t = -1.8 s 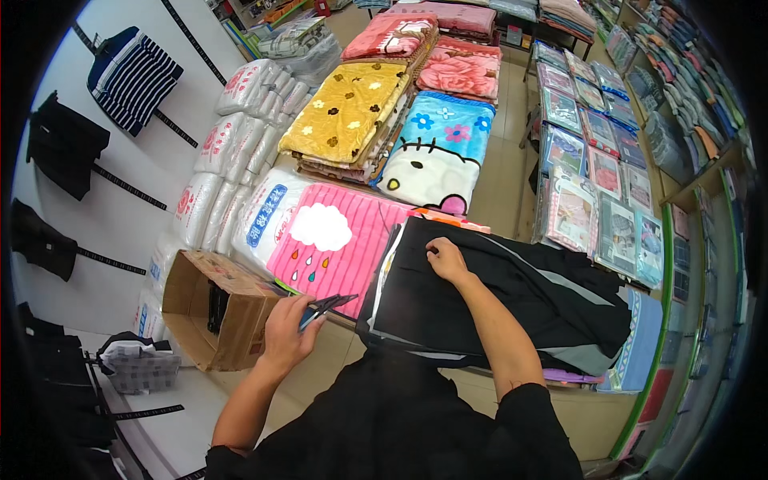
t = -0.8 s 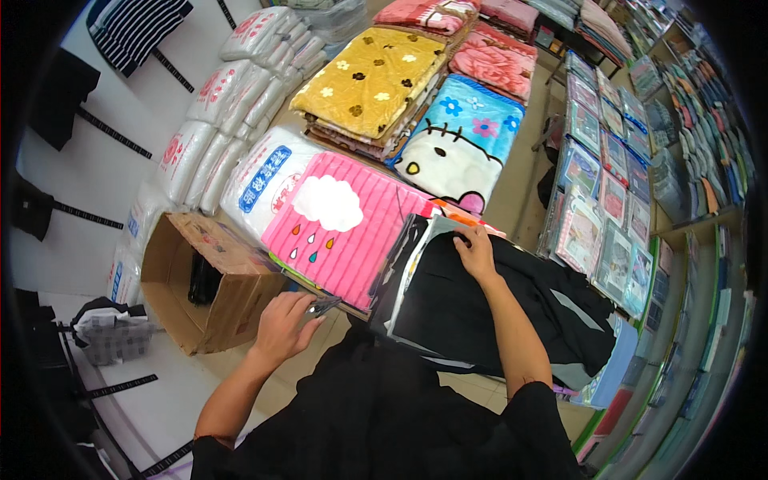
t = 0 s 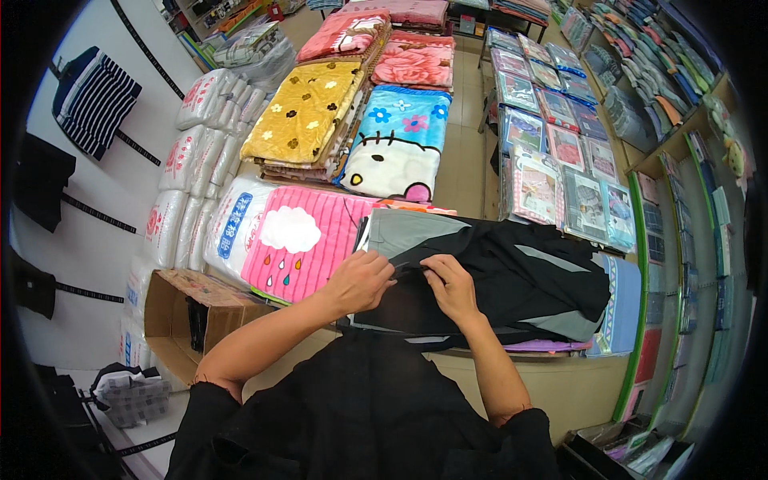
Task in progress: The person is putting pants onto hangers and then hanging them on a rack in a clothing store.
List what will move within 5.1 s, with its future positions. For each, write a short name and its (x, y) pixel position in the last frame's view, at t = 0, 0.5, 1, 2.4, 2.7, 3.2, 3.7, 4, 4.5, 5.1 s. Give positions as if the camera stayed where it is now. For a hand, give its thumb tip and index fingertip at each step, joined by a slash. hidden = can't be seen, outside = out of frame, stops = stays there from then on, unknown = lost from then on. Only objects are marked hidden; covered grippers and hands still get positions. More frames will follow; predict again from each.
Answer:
black pants: (492, 276) (487, 278) (477, 279) (450, 273) (450, 273) (450, 274) (452, 275) (454, 276) (461, 278) (480, 280)
black clip hanger: (398, 271) (400, 280) (385, 278) (348, 265) (348, 263) (351, 259) (354, 256) (357, 257) (361, 264) (408, 293)
left hand: (392, 283)/(385, 277) (397, 291)/(393, 276) (341, 295)/(337, 271) (338, 294)/(335, 313) (340, 291)/(334, 310) (348, 283)/(336, 305) (352, 280)/(342, 300) (356, 282)/(345, 303) (358, 285)/(352, 310) (369, 275)/(376, 252)
right hand: (430, 272)/(426, 263) (412, 286)/(412, 266) (437, 282)/(435, 266) (370, 328)/(372, 319) (373, 325)/(374, 318) (373, 318)/(377, 311) (380, 321)/(376, 310) (381, 319)/(376, 310) (380, 319)/(379, 312) (460, 335)/(462, 328)

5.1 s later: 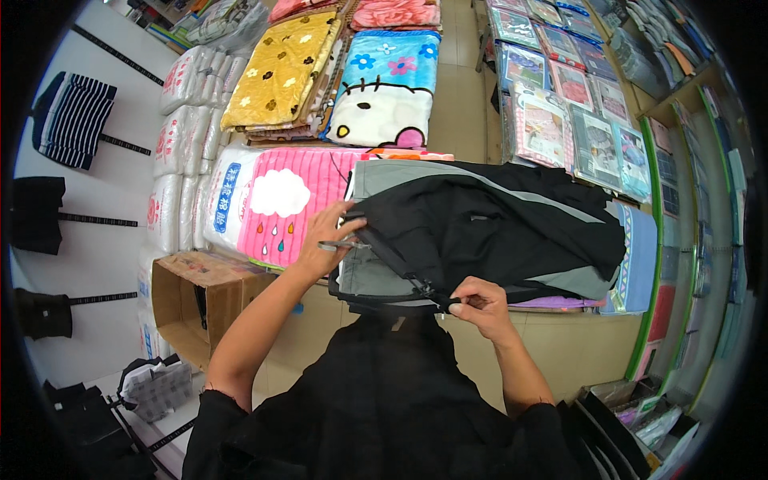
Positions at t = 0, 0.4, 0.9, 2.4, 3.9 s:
black pants: (474, 238) (504, 265) (530, 338) outside outside
black clip hanger: (390, 257) (450, 300) (512, 410) outside outside
left hand: (350, 238)/(354, 213) (377, 290)/(392, 279) (465, 397)/(485, 395) outside (560, 436)/(558, 428)
right hand: (450, 306)/(452, 299) (523, 333)/(531, 325) (556, 431)/(564, 416) outside outside

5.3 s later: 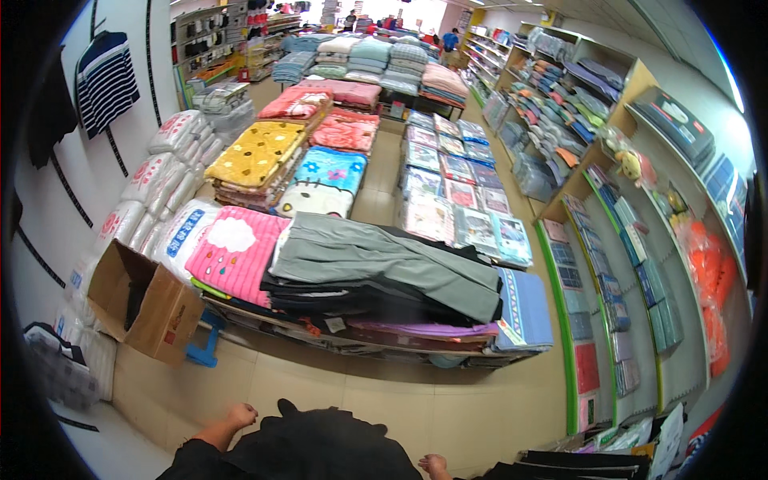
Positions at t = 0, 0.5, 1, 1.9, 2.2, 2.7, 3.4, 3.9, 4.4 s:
black clip hanger: hidden hidden hidden hidden hidden (137, 316) (132, 299) (123, 273) (234, 250)
left hand: (255, 410)/(255, 413) (231, 394)/(234, 398) (209, 396)/(213, 399) (137, 309)/(139, 313) (139, 324)/(137, 324) (141, 322)/(134, 321) (136, 306)/(138, 311) (127, 283)/(135, 284) (213, 265)/(210, 254)
right hand: (429, 455)/(426, 457) (368, 425)/(369, 428) (304, 328)/(308, 331) (236, 279)/(241, 283) (246, 292)/(250, 296) (235, 293)/(239, 299) (235, 302)/(237, 308) (275, 330)/(276, 335) (264, 290)/(266, 288)

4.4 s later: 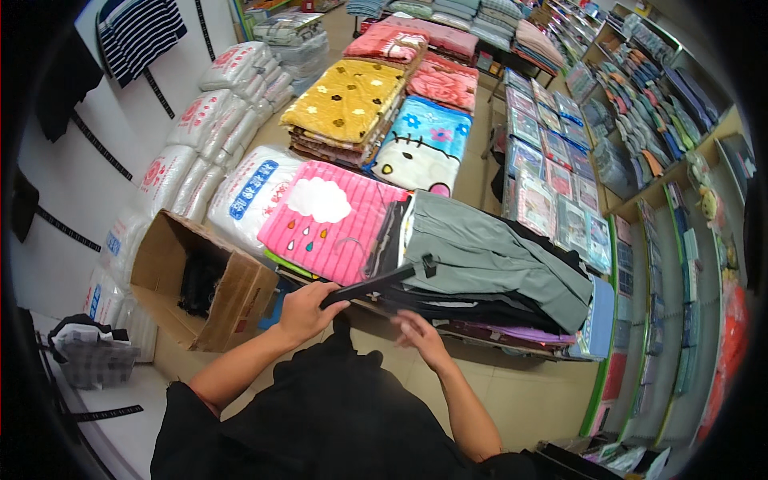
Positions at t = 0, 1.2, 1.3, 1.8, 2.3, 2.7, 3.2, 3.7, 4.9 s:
gray pants: (492, 256) (492, 256) (492, 256) (492, 256) (492, 256) (492, 256) (492, 256) (466, 268) (521, 257)
black clip hanger: (374, 283) (435, 236) (443, 238) (448, 240) (442, 233) (433, 228) (389, 231) (329, 253) (459, 239)
left hand: (343, 304)/(334, 287) (383, 248)/(380, 224) (387, 246)/(381, 216) (446, 247)/(443, 223) (442, 243)/(435, 222) (432, 237)/(422, 220) (391, 234)/(382, 219) (334, 261)/(326, 245) (451, 250)/(446, 244)
right hand: (406, 325)/(401, 314) (462, 237)/(456, 234) (453, 234)/(451, 233) (432, 253)/(436, 244) (431, 252)/(439, 245) (424, 252)/(432, 246) (398, 252)/(396, 243) (432, 203)/(431, 191) (477, 247)/(476, 239)

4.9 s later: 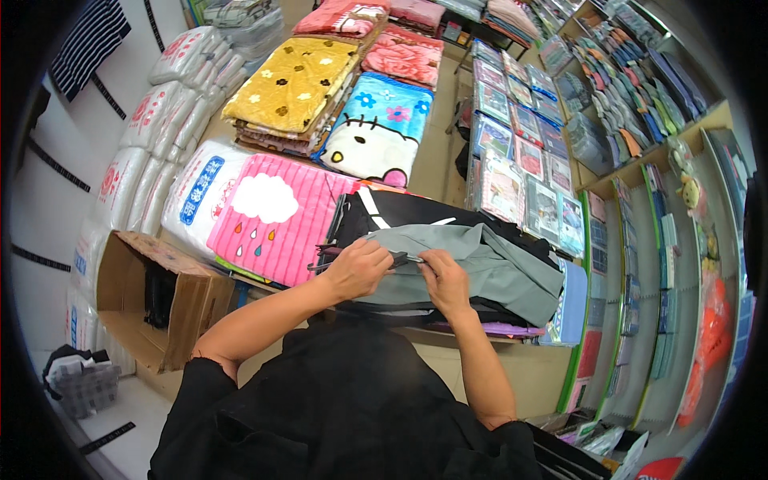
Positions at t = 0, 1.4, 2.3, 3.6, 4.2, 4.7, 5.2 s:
gray pants: (480, 264) (482, 263) (443, 253) (446, 256) (448, 255) (448, 254) (465, 259)
black clip hanger: (402, 258) (389, 258) (336, 238) (340, 233) (346, 230) (350, 233) (394, 258)
left hand: (391, 273)/(384, 267) (334, 270)/(330, 250) (326, 258)/(324, 280) (343, 256)/(325, 276) (352, 256)/(341, 276) (364, 259)/(348, 280) (358, 290)/(353, 281)
right hand: (423, 265)/(423, 257) (441, 268)/(444, 252) (359, 299)/(359, 290) (372, 294)/(370, 284) (369, 290)/(368, 284) (369, 289)/(371, 271) (419, 291)/(427, 277)

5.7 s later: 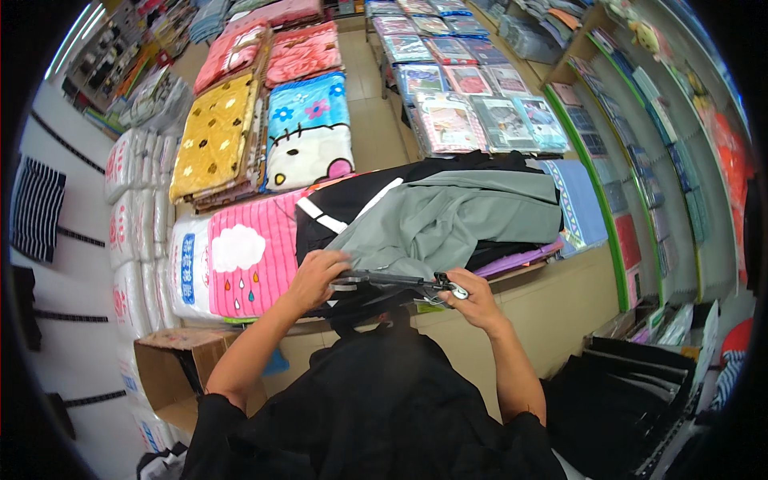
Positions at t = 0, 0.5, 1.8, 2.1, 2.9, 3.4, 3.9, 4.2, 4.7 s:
gray pants: (444, 220) (459, 227) (598, 390) (597, 425) (604, 437) (608, 441) (607, 457) (604, 463) (603, 453)
black clip hanger: (390, 280) (425, 293) (579, 423) (604, 424) (617, 431) (617, 446) (622, 468) (624, 474) (621, 467)
left hand: (330, 283)/(350, 266) (377, 306)/(380, 290) (569, 411)/(583, 403) (602, 410)/(614, 408) (610, 424)/(613, 416) (617, 402)/(615, 395) (564, 370)/(552, 366) (549, 368)/(538, 363) (543, 372)/(531, 368)
right hand: (441, 295)/(441, 279) (522, 279)/(508, 274) (601, 441)/(602, 427) (604, 448)/(607, 437) (615, 433)/(616, 423) (616, 447)/(616, 441) (624, 468)/(621, 467) (627, 476)/(622, 476) (624, 472)/(623, 468)

